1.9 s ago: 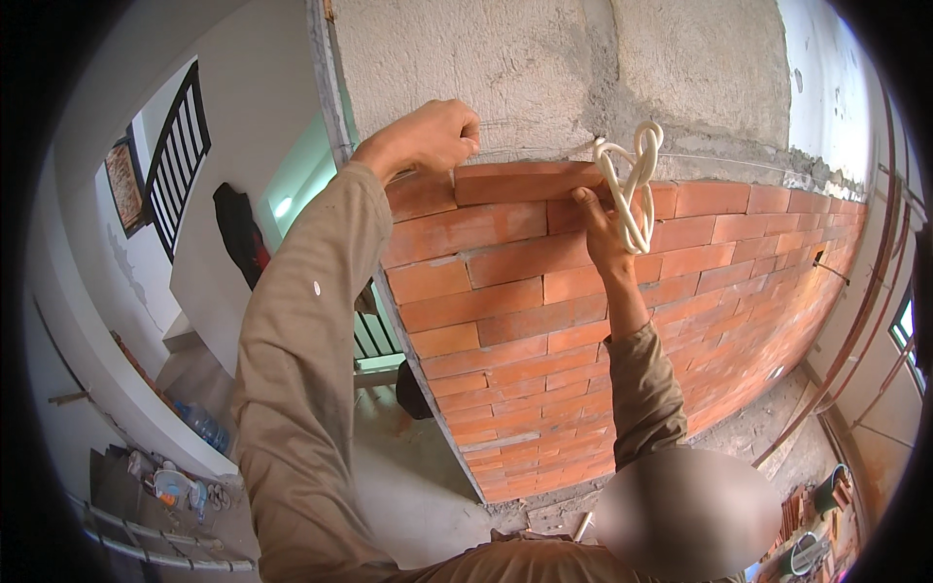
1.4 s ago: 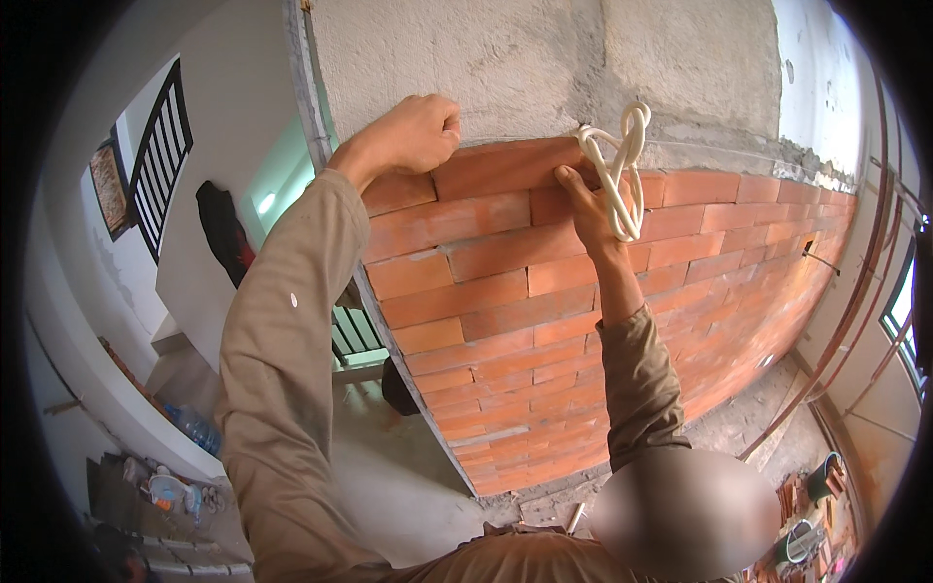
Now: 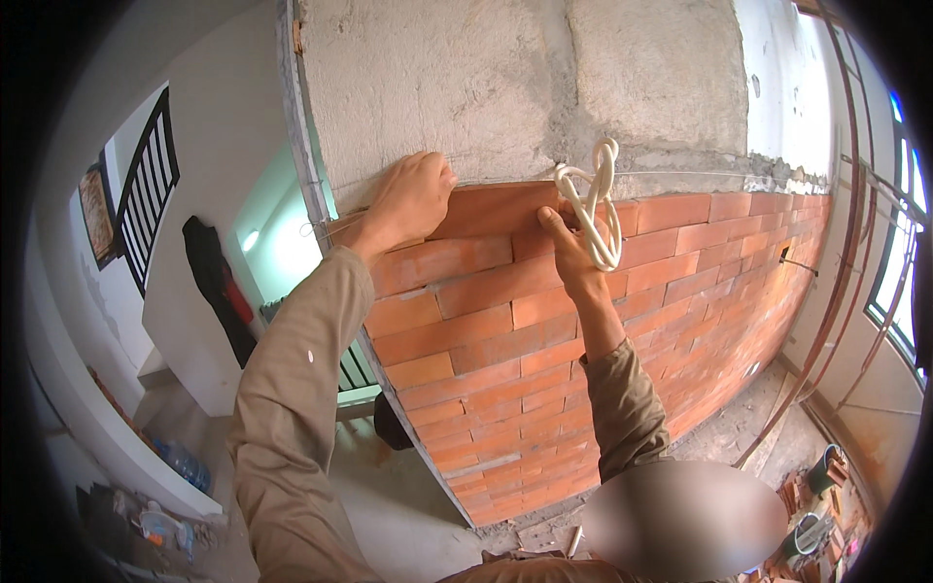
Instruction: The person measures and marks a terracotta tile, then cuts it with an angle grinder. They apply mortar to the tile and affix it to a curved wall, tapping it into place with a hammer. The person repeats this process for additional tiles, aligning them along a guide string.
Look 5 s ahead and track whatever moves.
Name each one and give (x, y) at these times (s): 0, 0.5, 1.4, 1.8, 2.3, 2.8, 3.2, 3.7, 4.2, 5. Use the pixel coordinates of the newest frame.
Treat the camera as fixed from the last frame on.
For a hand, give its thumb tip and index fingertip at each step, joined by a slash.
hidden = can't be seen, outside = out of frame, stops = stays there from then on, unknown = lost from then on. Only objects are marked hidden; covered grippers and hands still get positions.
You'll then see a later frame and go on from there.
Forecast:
terracotta tile: (493, 208) (492, 205) (491, 205) (489, 203) (484, 205) (484, 202) (485, 205) (451, 199) hidden hidden
left hand: (450, 175)/(437, 180) (456, 183)/(448, 185) (460, 184)/(448, 187) (469, 219)/(453, 195) (443, 243)/(435, 190) (443, 243)/(436, 188) (441, 239)/(433, 189) (455, 288)/(439, 232) outside outside
right hand: (543, 210)/(550, 214) (544, 207)/(549, 208) (546, 197)/(549, 208) (541, 195)/(547, 197) (538, 208)/(551, 196) (537, 208)/(550, 193) (537, 205)/(549, 195) (516, 461)/(527, 438) outside (562, 576)/(557, 572)

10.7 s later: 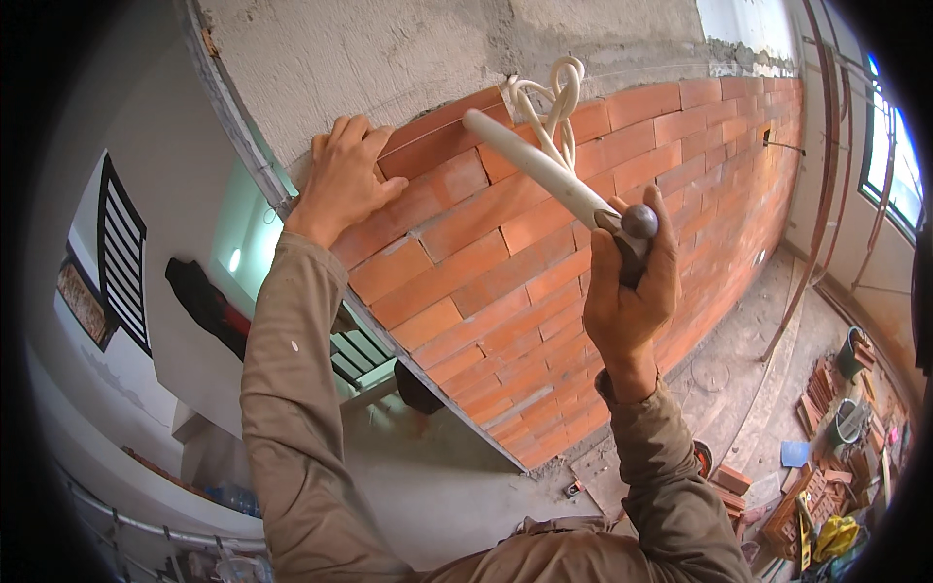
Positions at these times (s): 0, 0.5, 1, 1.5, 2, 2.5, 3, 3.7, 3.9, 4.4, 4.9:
hammer with white handle: (557, 178) (555, 192) (560, 192) (548, 204) (532, 209) (530, 209) (552, 232) (560, 233) (566, 232) (565, 196) (521, 102)
left hand: (397, 181)/(389, 130) (397, 181)/(390, 128) (399, 182)/(392, 128) (384, 162)/(384, 133) (347, 144)/(370, 130) (348, 146)/(373, 134) (336, 197)/(333, 161) (385, 197)/(378, 150) (414, 177)/(407, 125) (420, 172)/(414, 118) (421, 170)/(417, 121)
right hand: (597, 232)/(646, 191) (596, 246)/(644, 204) (596, 254)/(642, 222) (587, 276)/(636, 243) (574, 280)/(620, 247) (576, 283)/(622, 249) (598, 322)/(649, 286) (598, 307)/(629, 284) (602, 305)/(635, 283) (599, 284)/(649, 254) (568, 119)/(586, 60)

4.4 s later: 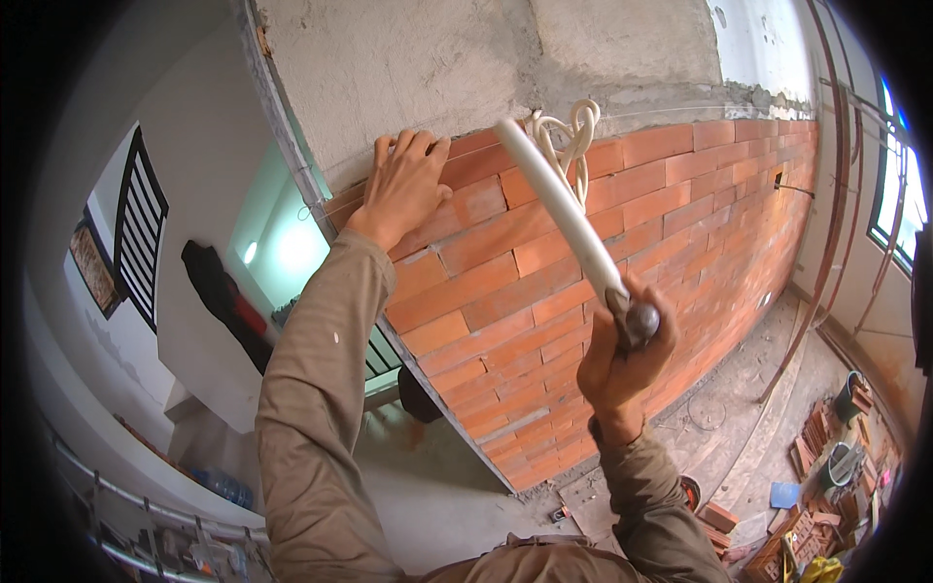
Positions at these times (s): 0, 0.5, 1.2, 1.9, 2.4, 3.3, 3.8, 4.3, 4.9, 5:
hammer with white handle: (573, 226) (541, 141) (595, 200) (545, 289) (553, 322) (551, 334) (567, 357) (583, 361) (567, 361) (571, 363)
left hand: (445, 191)/(444, 141) (446, 190)/(447, 144) (432, 192)/(432, 142) (402, 206)/(394, 168) (408, 209)/(395, 168) (405, 206)/(404, 160) (453, 201)/(450, 157) (469, 179)/(470, 136) (475, 168)/(474, 140) (481, 164)/(478, 139)
right hand: (597, 307)/(644, 282) (580, 159)/(598, 109) (632, 290)/(685, 255) (589, 359)/(622, 328) (592, 380)/(620, 349) (592, 389)/(620, 360) (599, 405)/(625, 378) (613, 408)/(637, 381) (606, 405)/(628, 381) (607, 403)/(630, 378)

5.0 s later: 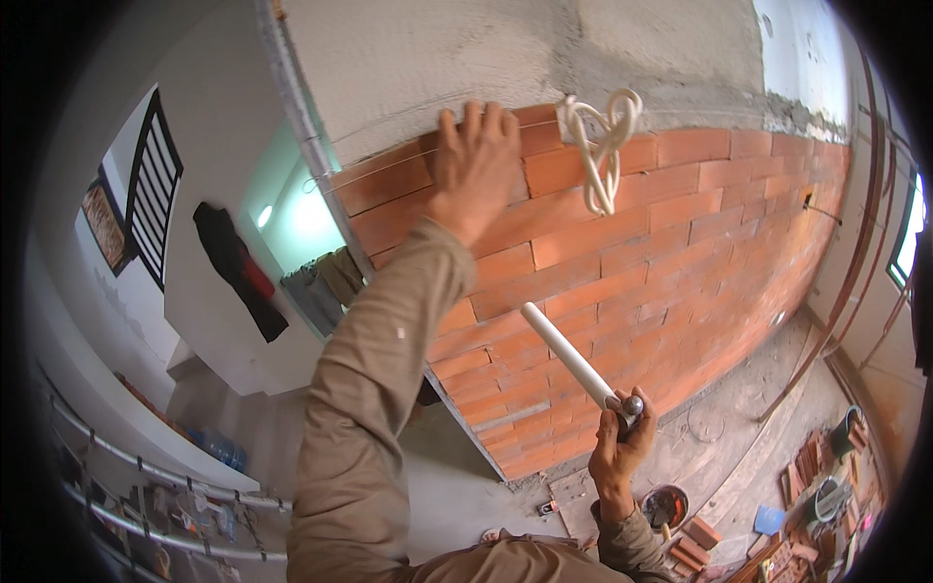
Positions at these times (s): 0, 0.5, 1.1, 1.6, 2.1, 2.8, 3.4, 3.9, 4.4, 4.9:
hammer with white handle: (576, 366) (568, 367) (560, 374) (561, 381) (553, 380) (484, 283) (480, 277) (473, 274) (474, 273) (483, 282)
left hand: (503, 147)/(502, 119) (508, 148)/(507, 122) (513, 149)/(509, 123) (505, 157)/(504, 118) (374, 203)/(364, 156) stops
right hand: (608, 413)/(635, 390) (604, 413)/(630, 391) (600, 418)/(624, 394) (599, 421)/(624, 398) (601, 419)/(623, 395) (536, 353)/(562, 328) (521, 348)/(544, 328) (519, 349)/(541, 327) (521, 345)/(541, 325) (529, 354)/(548, 334)

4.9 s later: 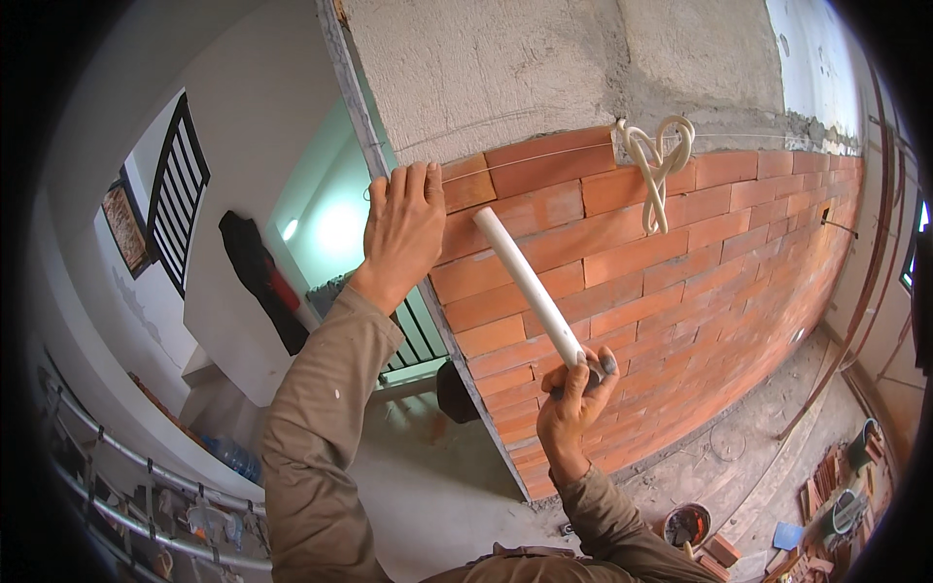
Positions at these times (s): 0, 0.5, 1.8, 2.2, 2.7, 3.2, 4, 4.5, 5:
hammer with white handle: (539, 297) (605, 413) (609, 480) (631, 538) (613, 571) (610, 546) stops
small pale chip: hidden hidden hidden hidden hidden hidden hidden (563, 509) (594, 518)
left hand: (433, 212)/(430, 169) (435, 215)/(433, 168) (434, 214)/(437, 164) (517, 432)/(528, 413) outside (541, 544)/(536, 540) (549, 503)/(549, 505) (561, 511)/(560, 512) (591, 516)/(593, 519)
right hand: (584, 368)/(600, 349) (639, 458)/(653, 445) (634, 499)/(642, 492) (647, 552)/(655, 550) (630, 575)/(635, 577) (630, 541)/(632, 541) (634, 547)/(636, 544) (601, 533)/(604, 527) (600, 516)/(599, 515)

